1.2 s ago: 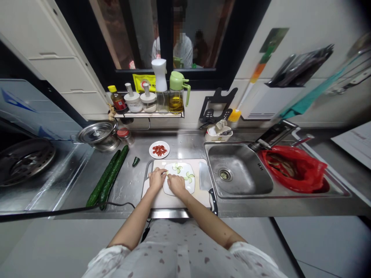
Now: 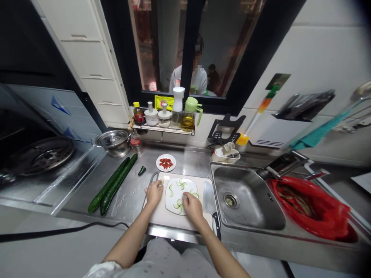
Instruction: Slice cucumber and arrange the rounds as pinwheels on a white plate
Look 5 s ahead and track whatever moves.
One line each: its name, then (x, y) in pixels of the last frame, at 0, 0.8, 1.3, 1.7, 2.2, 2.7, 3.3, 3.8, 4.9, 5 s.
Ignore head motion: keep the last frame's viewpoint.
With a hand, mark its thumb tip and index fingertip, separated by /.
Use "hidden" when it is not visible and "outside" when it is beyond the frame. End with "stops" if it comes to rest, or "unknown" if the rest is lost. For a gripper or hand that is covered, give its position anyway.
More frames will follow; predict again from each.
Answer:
thin cucumber slice: hidden (161, 181) (172, 188) (182, 198) (184, 201) (181, 200) (179, 201) (177, 201) (171, 189) (171, 190)
left hand: (162, 186)/(162, 182) (160, 183)/(160, 181) (171, 188)/(173, 186) (184, 201)/(183, 194) (182, 197)/(184, 199) (183, 202)/(182, 192) (183, 201)/(181, 195) (179, 202)/(178, 197) (167, 190)/(168, 189) (167, 190)/(168, 189)
right hand: (185, 196)/(183, 194) (197, 202)/(195, 201) (195, 200)/(193, 198) (184, 199)/(183, 202) (186, 199)/(186, 203) (183, 201)/(184, 205) (181, 200)/(183, 203) (180, 200)/(181, 203) (174, 187)/(173, 189) (174, 188)/(173, 189)

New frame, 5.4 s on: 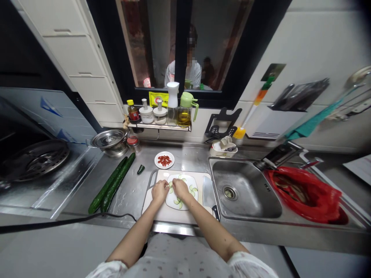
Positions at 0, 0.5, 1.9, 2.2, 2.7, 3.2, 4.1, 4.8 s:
left hand: (167, 187)/(168, 185) (169, 186)/(169, 186) (170, 184)/(171, 186) (170, 183)/(171, 186) (168, 181)/(169, 183) (156, 164)/(156, 164) (162, 163)/(163, 165) (167, 160)/(166, 160)
right hand: (174, 184)/(173, 184) (174, 184)/(174, 184) (176, 185)/(174, 185) (175, 185)/(173, 185) (189, 190)/(186, 190) (198, 196)/(196, 196) (202, 196)/(199, 198) (197, 193)/(195, 194)

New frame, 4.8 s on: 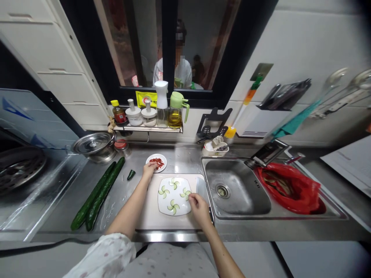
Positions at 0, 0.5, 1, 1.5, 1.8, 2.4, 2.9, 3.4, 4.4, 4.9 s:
small red chili piece: (156, 164) (173, 169) (174, 174) (174, 182) stops
left hand: (159, 164)/(158, 163) (173, 172)/(173, 167) (173, 175)/(174, 170) (171, 182)/(171, 180) (172, 182)/(173, 181) (173, 182)/(173, 181) (173, 182)/(173, 181) (171, 180)/(172, 180) (154, 168)/(153, 169) (156, 168)/(154, 168)
right hand: (191, 197)/(189, 198) (179, 172)/(176, 172) (176, 177)/(175, 177) (177, 182)/(177, 183) (176, 182)/(176, 184) (177, 182)/(177, 183) (177, 182)/(177, 183) (178, 182)/(178, 183) (195, 205)/(193, 207) (197, 205)/(194, 207)

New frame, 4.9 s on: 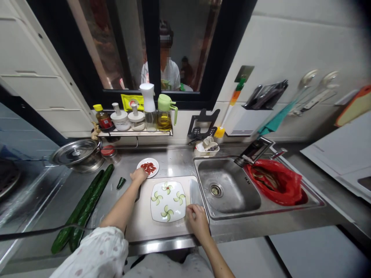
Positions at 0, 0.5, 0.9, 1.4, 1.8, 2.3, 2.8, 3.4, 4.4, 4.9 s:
small red chili piece: (146, 171) (164, 186) (177, 199) (177, 199) (179, 195) stops
left hand: (148, 173)/(145, 172) (163, 185)/(162, 186) (177, 198)/(174, 198) (177, 197)/(174, 196) (172, 194)/(171, 193) (176, 195)/(175, 195) stops
right hand: (190, 208)/(187, 211) (186, 201)/(183, 203) (180, 198)/(178, 200) (181, 196)/(179, 197) (182, 193)/(181, 194) (181, 196)/(181, 198) (181, 196)/(180, 198) (182, 195)/(181, 196) stops

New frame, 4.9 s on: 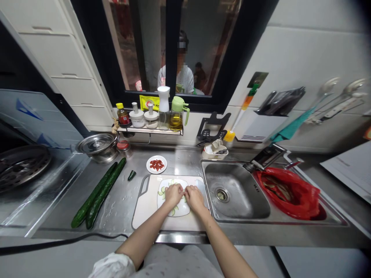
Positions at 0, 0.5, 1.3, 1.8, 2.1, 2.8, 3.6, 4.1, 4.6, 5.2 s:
small red chili piece: hidden hidden hidden (153, 167) (158, 165) (172, 182) (174, 194) (171, 205) stops
left hand: (182, 191)/(182, 191) (157, 175)/(157, 176) (155, 169)/(153, 169) (152, 166)/(153, 167) (159, 163)/(158, 164) (171, 181)/(169, 180) (168, 191)/(167, 189) (168, 206)/(168, 204) stops
right hand: (186, 191)/(186, 193) (188, 195)/(186, 199) (193, 200)/(191, 203) (193, 201)/(191, 204) (191, 199)/(188, 202) (176, 183)/(174, 182) (177, 194)/(176, 196) (174, 206)/(174, 207) stops

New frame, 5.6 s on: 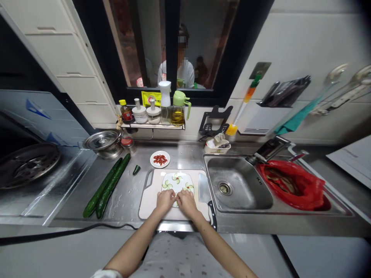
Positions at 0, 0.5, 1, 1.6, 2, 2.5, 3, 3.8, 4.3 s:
small red chili piece: hidden hidden hidden hidden hidden hidden (159, 162) (167, 163) (171, 168)
left hand: (173, 197)/(174, 197) (174, 196)/(174, 196) (161, 178)/(161, 178) (158, 165)/(159, 165) (160, 163)/(160, 165) (160, 164)/(161, 165) (160, 165)/(160, 165) (168, 164)/(167, 163) (170, 169)/(168, 166)
right hand: (178, 197)/(178, 199) (178, 197)/(178, 199) (182, 195)/(180, 197) (188, 196)/(186, 199) (193, 198)/(192, 200) (193, 197)/(191, 200) (195, 199)/(193, 202) (184, 179)/(182, 181) (173, 169)/(173, 172)

